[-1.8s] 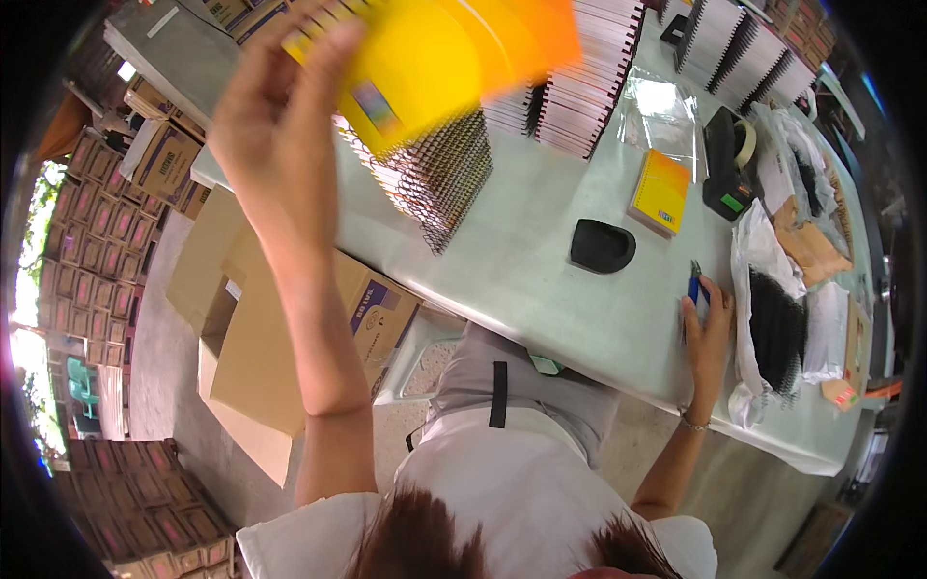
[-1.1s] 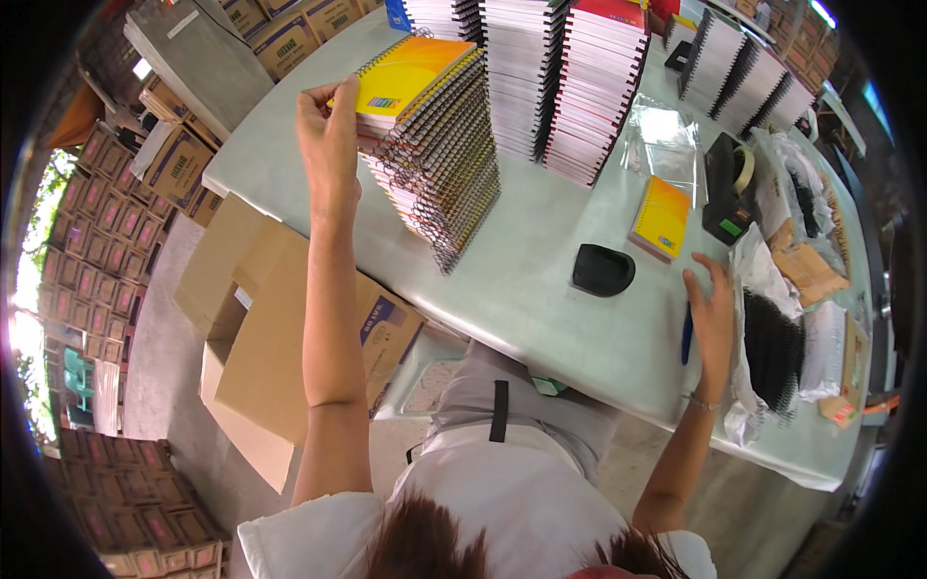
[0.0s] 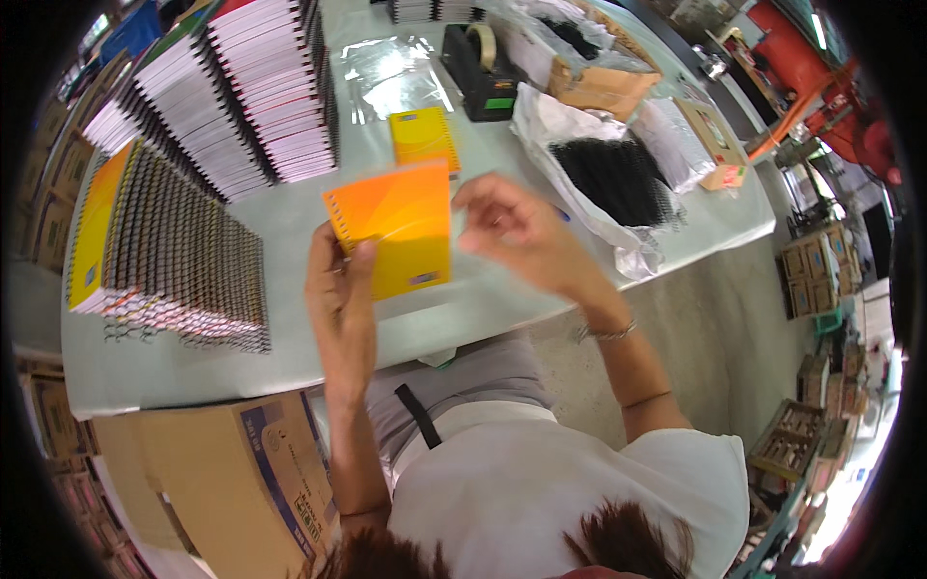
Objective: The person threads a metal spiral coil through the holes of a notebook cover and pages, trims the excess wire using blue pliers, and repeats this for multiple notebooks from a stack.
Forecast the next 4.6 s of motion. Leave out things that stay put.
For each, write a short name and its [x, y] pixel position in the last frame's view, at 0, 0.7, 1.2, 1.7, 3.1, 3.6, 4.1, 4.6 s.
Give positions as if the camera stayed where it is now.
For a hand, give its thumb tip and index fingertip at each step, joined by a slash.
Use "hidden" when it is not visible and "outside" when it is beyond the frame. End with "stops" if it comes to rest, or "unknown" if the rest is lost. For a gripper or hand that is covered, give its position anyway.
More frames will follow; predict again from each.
yellow-orange notebook: [394, 232] [382, 292] [382, 295] [387, 295] [386, 295] [386, 301] [382, 305] [384, 296]
black rubber pad: [399, 234] [399, 234] [399, 234] [399, 234] [399, 234] [416, 230] [442, 277] [438, 270]
black spiral coil: hidden hidden [636, 125] [491, 259] [478, 269] [483, 303] [478, 313] [459, 300]
left hand: [364, 242]/[367, 220] [434, 297]/[402, 280] [437, 288]/[402, 279] [444, 287]/[414, 278] [392, 294]/[365, 276] [418, 310]/[341, 272] [432, 317]/[325, 264] [427, 312]/[321, 253]
right hand: [465, 243]/[455, 210] [644, 171]/[651, 164] [638, 130]/[635, 120] [481, 272]/[467, 256] [446, 279]/[446, 271] [440, 244]/[448, 241] [475, 287]/[493, 278] [453, 269]/[472, 266]

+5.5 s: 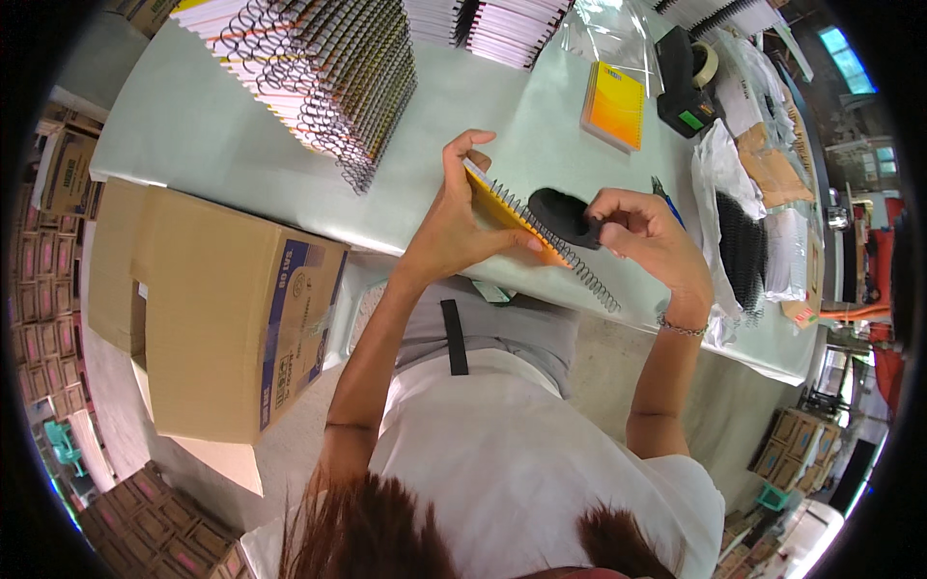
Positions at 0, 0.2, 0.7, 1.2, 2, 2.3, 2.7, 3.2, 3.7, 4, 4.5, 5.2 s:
yellow-orange notebook: [510, 216] [503, 206] [510, 211] [551, 194] [557, 203] [558, 205] [541, 128] outside outside outside outside outside
blue pliers: [666, 203] [666, 203] [666, 203] [662, 211] [512, 257] [547, 289] [656, 220] [669, 213] [670, 207] [668, 201] [684, 226] [684, 226]
black rubber pad: [565, 217] [550, 215] [543, 182] [580, 166] stops
black spiral coil: [558, 245] [554, 240] [535, 222] [564, 180] [561, 184] [560, 184] [532, 82] outside outside outside hidden hidden
left hand: [536, 250]/[480, 133] [536, 246]/[478, 131] [539, 249]/[482, 135] [515, 183]/[505, 164] [489, 213]/[505, 188] [495, 217]/[510, 188] [460, 143]/[451, 104] unknown
right hand: [587, 224]/[587, 220] [582, 242]/[581, 233] [561, 215]/[565, 209] [649, 222]/[677, 200] [496, 283]/[520, 228] [551, 268]/[511, 261] [644, 223]/[651, 203] [657, 215]/[667, 199] [651, 198]/[661, 180] [645, 186]/[653, 168] [619, 122]/[624, 113] [603, 120]/[605, 110]

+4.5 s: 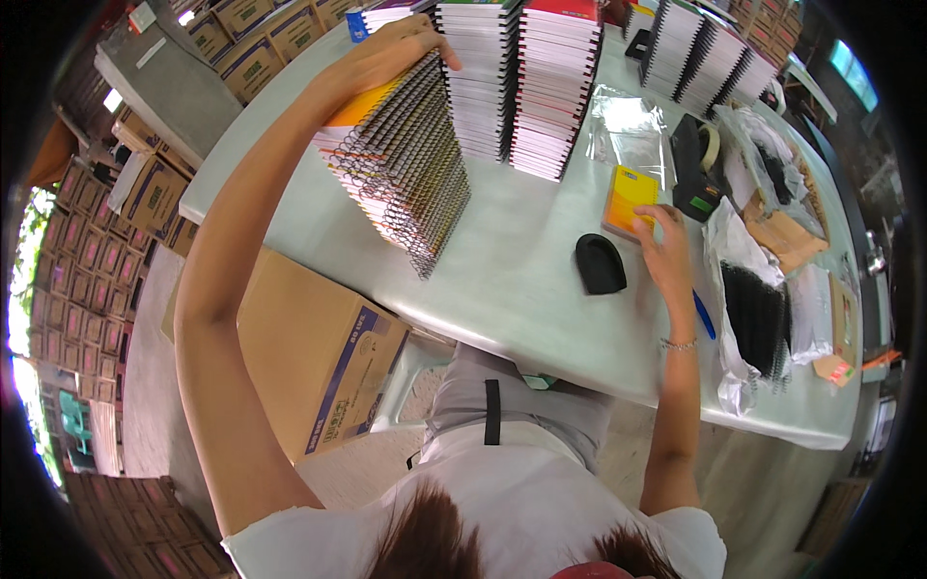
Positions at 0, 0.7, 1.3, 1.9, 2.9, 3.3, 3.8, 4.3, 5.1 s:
yellow-orange notebook: [369, 97] [367, 96] [336, 91] stops
yellow-orange notebook: [633, 200] [638, 202] [640, 204] [627, 346] [530, 280] [533, 275] stops
black spiral coil: hidden hidden hidden hidden [781, 284] [629, 295] [614, 304] stops
left hand: [442, 48]/[451, 69] [452, 63]/[445, 66] [614, 212]/[639, 133] [609, 319]/[636, 319] [583, 314]/[552, 283] [582, 301]/[554, 279] [574, 299]/[558, 283] [574, 294]/[564, 278] [545, 283]/[525, 254]
right hand: [636, 222]/[641, 213] [625, 221]/[627, 212] [641, 241]/[640, 219] [687, 301]/[677, 291] [780, 293]/[780, 276] [610, 299]/[609, 281] [598, 301]/[595, 289] [592, 296]/[598, 290] [593, 291]/[585, 280]

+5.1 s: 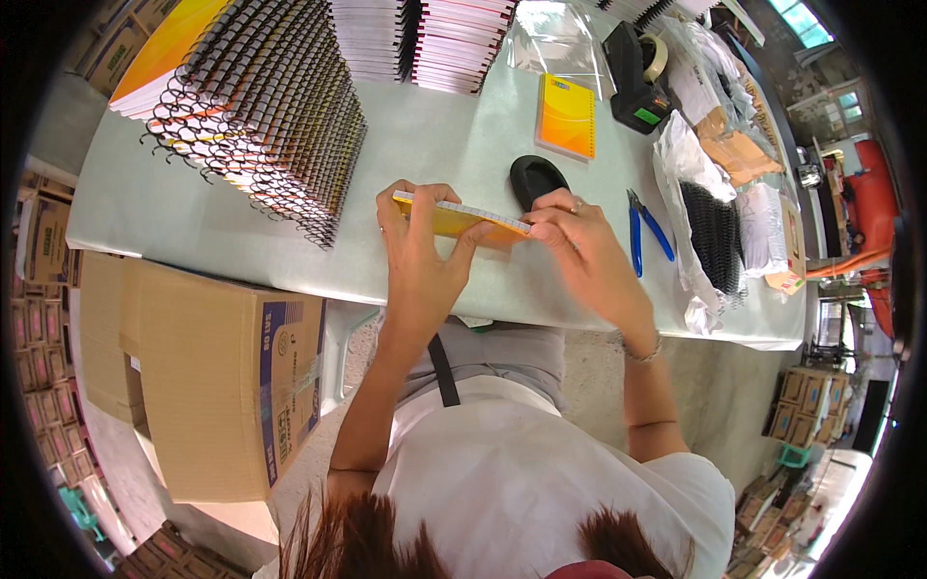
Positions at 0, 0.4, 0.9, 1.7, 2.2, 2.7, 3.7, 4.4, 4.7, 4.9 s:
yellow-orange notebook: [461, 220] [458, 227] [470, 229] [469, 232] [473, 234] [478, 238] [467, 237] [476, 240] [470, 244] [471, 248]
black rubber pad: [537, 182] [563, 177] [539, 173] [555, 235] [565, 250] [573, 246] [528, 278] [511, 233] [506, 246] [500, 229]
black spiral coil: [568, 236] [564, 294] [567, 294] [576, 298] [575, 292] [559, 285] [565, 311] [531, 269] [528, 287] [519, 273]
left hand: [480, 227]/[450, 195] [487, 247]/[447, 208] [491, 249]/[460, 208] [506, 263]/[457, 203] [504, 259]/[457, 193] [509, 262]/[440, 164] [501, 269]/[446, 176] [501, 273]/[448, 182] [505, 276]/[451, 183] [506, 280]/[453, 183]
right hand: [543, 229]/[531, 216] [592, 207]/[573, 182] [550, 210]/[543, 185] [609, 262]/[604, 260] [585, 259]/[588, 254] [580, 261]/[590, 259] [550, 298]/[559, 271] [540, 293]/[554, 269] [530, 263]/[543, 250] [509, 253]/[531, 242]

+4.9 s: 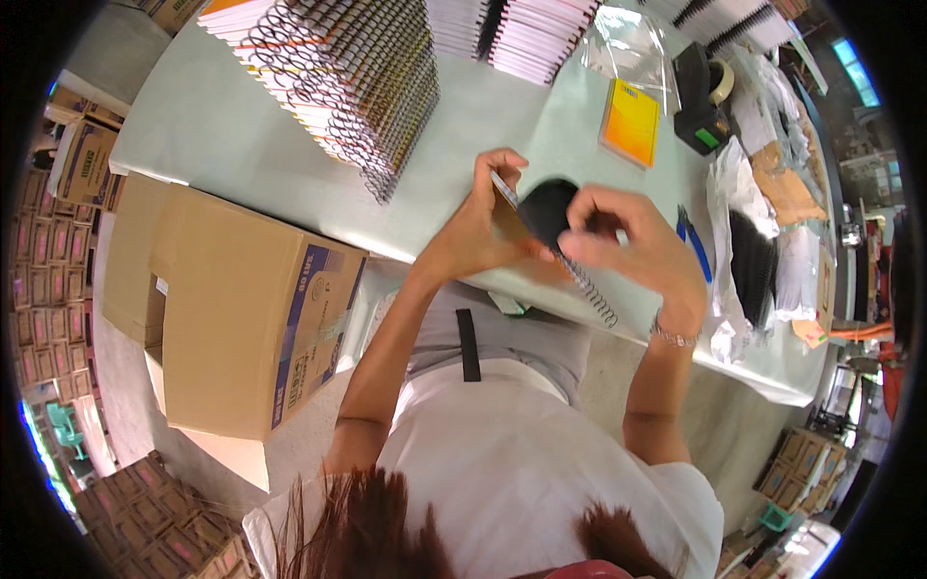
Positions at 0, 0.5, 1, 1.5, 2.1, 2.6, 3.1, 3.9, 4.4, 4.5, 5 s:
yellow-orange notebook: [521, 229] [559, 220] [571, 225] [575, 221] [575, 222] [572, 221] [568, 219] outside outside outside outside
yellow-orange notebook: [630, 123] [630, 123] [630, 123] [630, 123] [630, 123] [630, 123] [630, 123] [630, 123] [630, 123] [634, 122] [671, 115]
blue pliers: [691, 240] [691, 240] [704, 262] [553, 270] [546, 275] [547, 279] [579, 290] [677, 236] stops
black rubber pad: [553, 213] [599, 178] stops
black spiral coil: [565, 259] [577, 214] [592, 214] [589, 205] [583, 201] [575, 198] [571, 194] outside outside outside hidden
left hand: [550, 266]/[513, 164] [553, 218]/[523, 172] [543, 212]/[530, 194] [534, 217]/[530, 201] [519, 228]/[527, 206] [514, 230]/[521, 208] [521, 228]/[518, 203] outside outside outside [511, 78]/outside
right hand: [560, 236]/[581, 231] [611, 202]/[631, 167] [686, 257]/[711, 236] [528, 301]/[558, 246] [525, 306]/[551, 250] [531, 309]/[550, 252] [587, 287]/[559, 256] [658, 194]/[667, 173] [638, 140]/[658, 118] [635, 134]/[655, 118] [672, 144]/[708, 109]

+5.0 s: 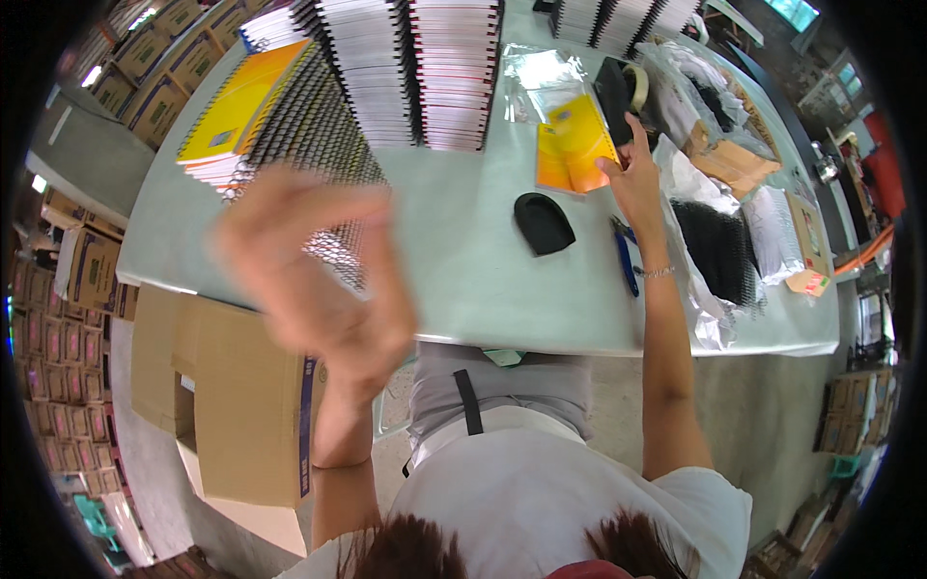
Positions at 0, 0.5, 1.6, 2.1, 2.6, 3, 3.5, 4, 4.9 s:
yellow-orange notebook: [582, 142] [550, 252] [496, 269] [491, 265] [488, 264] [486, 264] [489, 265] [476, 267] [469, 270]
black rubber pad: [543, 223] [543, 223] [543, 223] [543, 223] [543, 223] [543, 223] [543, 223] [519, 222] [540, 263]
black spiral coil: hidden hidden [748, 218] [598, 271] [585, 282] [591, 270] [585, 292] [563, 301] [561, 301]
left hand: [372, 200]/[329, 165] [513, 252]/[524, 238] [547, 302]/[516, 271] [546, 287]/[514, 271] [545, 287]/[515, 267] [533, 274]/[515, 256] [504, 272]/[483, 249] [498, 284]/[451, 234] [505, 287]/[437, 214]
right hand: [601, 165]/[624, 118] [690, 212]/[709, 168] [748, 218]/[749, 208] [588, 278]/[576, 259] [571, 287]/[561, 268] [564, 272]/[565, 264] [566, 260]/[554, 252] [531, 257]/[540, 236] [550, 273]/[563, 261]

